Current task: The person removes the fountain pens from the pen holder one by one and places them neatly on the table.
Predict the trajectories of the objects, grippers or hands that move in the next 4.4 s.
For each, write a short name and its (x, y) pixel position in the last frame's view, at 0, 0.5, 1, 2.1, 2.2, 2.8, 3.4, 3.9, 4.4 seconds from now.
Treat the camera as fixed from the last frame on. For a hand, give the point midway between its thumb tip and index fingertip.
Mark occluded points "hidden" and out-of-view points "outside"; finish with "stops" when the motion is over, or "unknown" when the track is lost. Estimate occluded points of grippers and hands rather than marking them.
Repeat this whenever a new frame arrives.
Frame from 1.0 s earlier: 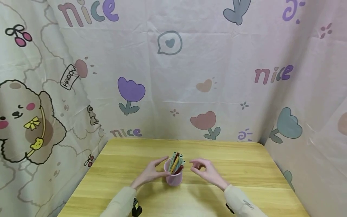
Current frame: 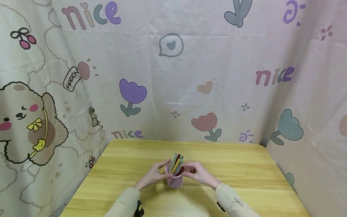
dark red fountain pen: (180, 172) (180, 171) (181, 170) (190, 165) (191, 163) (199, 162) (206, 169) stops
right hand: (177, 173) (178, 173) (181, 168) (197, 159) (198, 159) (205, 155) (207, 162) stops

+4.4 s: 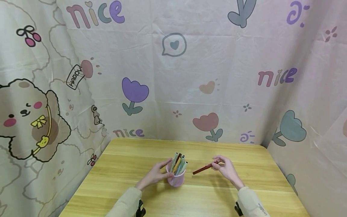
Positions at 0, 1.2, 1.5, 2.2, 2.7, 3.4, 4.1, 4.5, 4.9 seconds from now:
dark red fountain pen: (207, 167) (209, 184) (208, 184) stops
right hand: (210, 164) (205, 172) (203, 174) stops

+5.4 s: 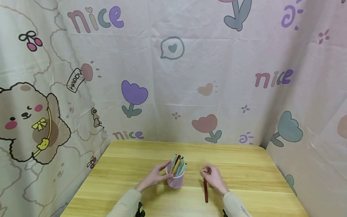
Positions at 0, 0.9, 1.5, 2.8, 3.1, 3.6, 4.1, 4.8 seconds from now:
pale green fountain pen: (182, 169) (182, 169) (181, 170) (185, 167) (187, 164) (193, 159) (203, 160) (212, 168)
right hand: (198, 173) (181, 169) (180, 169) (187, 161) (190, 159) (197, 152) (205, 148) (209, 153)

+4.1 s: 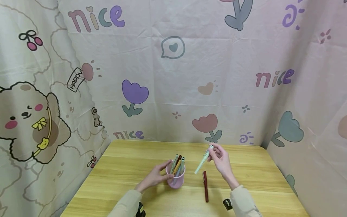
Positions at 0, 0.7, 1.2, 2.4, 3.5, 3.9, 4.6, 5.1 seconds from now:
pale green fountain pen: (204, 160) (212, 168) (215, 174) (213, 184) (212, 186) stops
right hand: (206, 148) (210, 153) (211, 160) (208, 172) (206, 175) stops

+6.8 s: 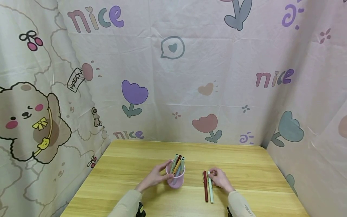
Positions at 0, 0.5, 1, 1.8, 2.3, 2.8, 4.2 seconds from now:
right hand: (206, 177) (206, 175) (206, 174) (185, 165) (179, 163) (178, 164) (179, 168)

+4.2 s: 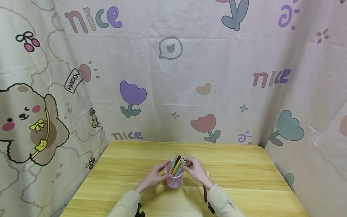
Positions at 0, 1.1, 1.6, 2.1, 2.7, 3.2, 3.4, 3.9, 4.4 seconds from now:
pale green fountain pen: (181, 168) (192, 157) (201, 157) (205, 166) (211, 168) (216, 171) (217, 173) (216, 178) (215, 183)
right hand: (178, 168) (193, 155) (201, 153) (203, 160) (211, 162) (212, 164) (212, 165) (211, 170) (210, 174)

